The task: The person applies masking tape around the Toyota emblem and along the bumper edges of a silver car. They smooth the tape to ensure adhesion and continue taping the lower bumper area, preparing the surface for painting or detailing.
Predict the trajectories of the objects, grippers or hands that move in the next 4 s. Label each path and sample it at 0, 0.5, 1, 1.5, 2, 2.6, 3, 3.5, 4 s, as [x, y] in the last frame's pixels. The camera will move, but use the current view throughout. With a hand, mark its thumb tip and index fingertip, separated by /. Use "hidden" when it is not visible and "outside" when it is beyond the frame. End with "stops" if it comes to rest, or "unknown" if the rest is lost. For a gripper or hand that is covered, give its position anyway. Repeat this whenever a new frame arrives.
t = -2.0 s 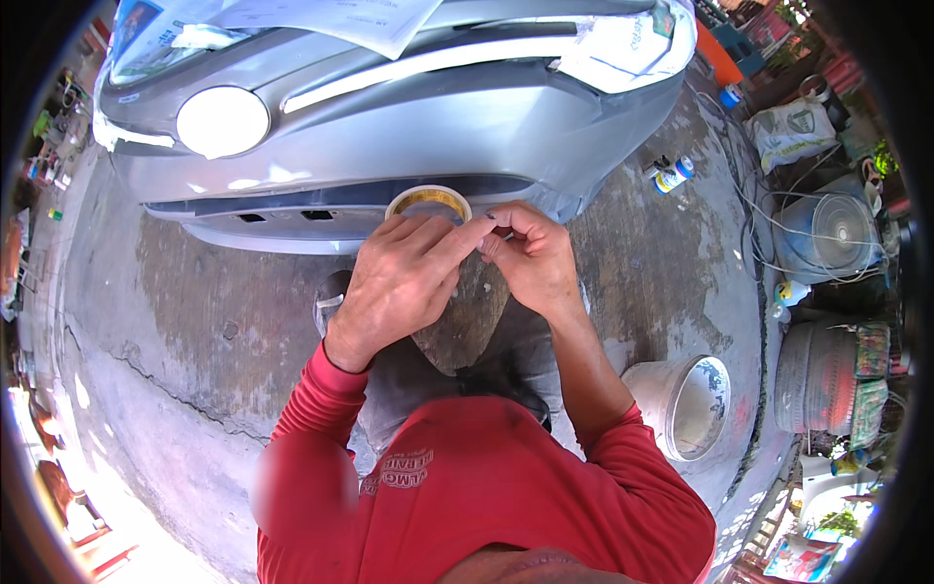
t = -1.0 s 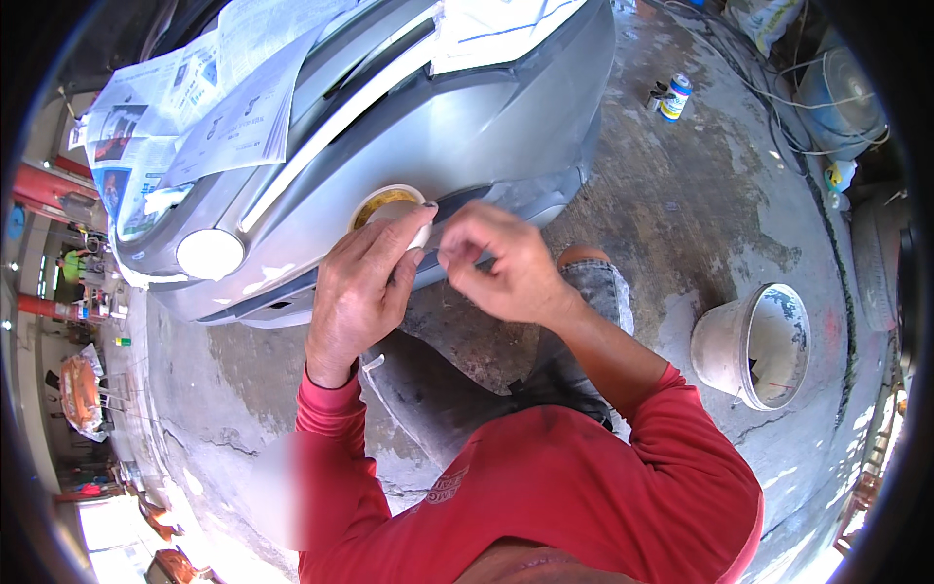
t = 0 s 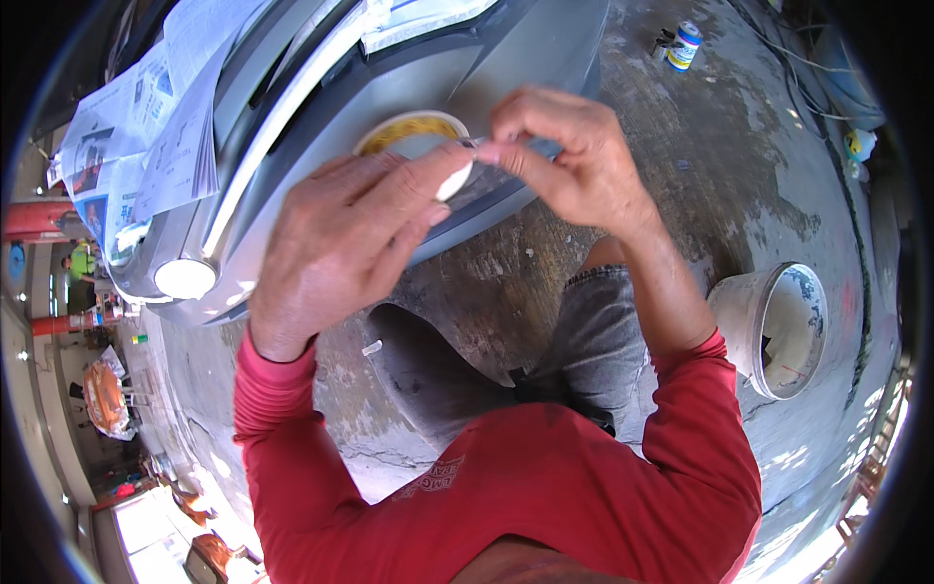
roll of masking tape: [416, 150] [215, 121] [232, 143] [248, 118] [252, 100] hidden hidden hidden hidden
left hand: [435, 203]/[470, 145] [269, 118]/[270, 103] [297, 126]/[280, 125] [319, 117]/[312, 109] [311, 110]/[308, 90] [298, 98]/[292, 104] [297, 124]/[291, 125] [300, 104]/[292, 106] [308, 84]/[292, 85]
right hand: [484, 154]/[501, 142] [485, 41]/[503, 34] [476, 38]/[503, 37] [493, 28]/[520, 27] [490, 26]/[520, 29] [497, 22]/[526, 29] [494, 25]/[517, 22] [496, 19]/[516, 17] [499, 18]/[515, 13]

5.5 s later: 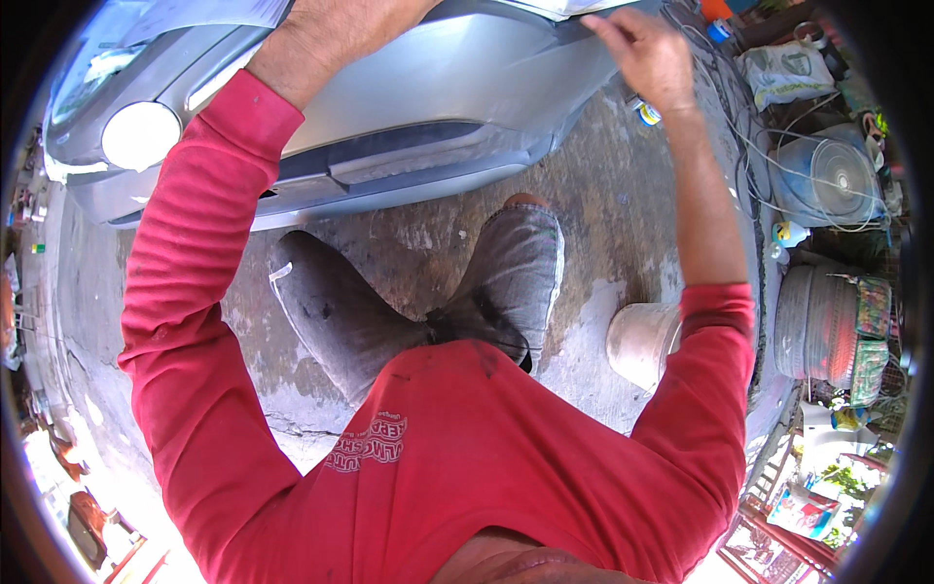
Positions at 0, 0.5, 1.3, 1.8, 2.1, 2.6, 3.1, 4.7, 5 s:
roll of masking tape: hidden hidden hidden hidden hidden [343, 191] [338, 217] hidden hidden
right hand: [587, 23]/[614, 33] outside/[506, 20] outside/[493, 10] outside/[489, 10] outside/[494, 14] [520, 11]/outside [540, 9]/outside [562, 16]/[579, 28] [517, 5]/[540, 19]

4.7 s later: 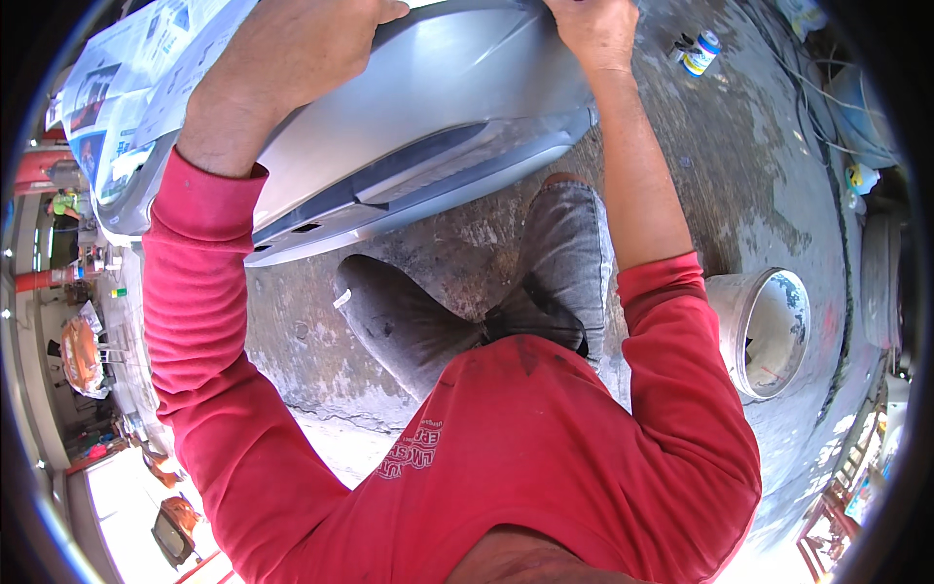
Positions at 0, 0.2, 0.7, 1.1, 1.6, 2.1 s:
roll of masking tape: hidden hidden hidden [380, 246] [449, 283] [446, 298]
left hand: [378, 18]/[386, 14] [370, 14]/[381, 15] [366, 5]/[370, 13] [365, 236]/[373, 234] [457, 284]/[468, 268] [451, 297]/[458, 277]
right hand: outside outside outside outside outside [470, 13]/outside

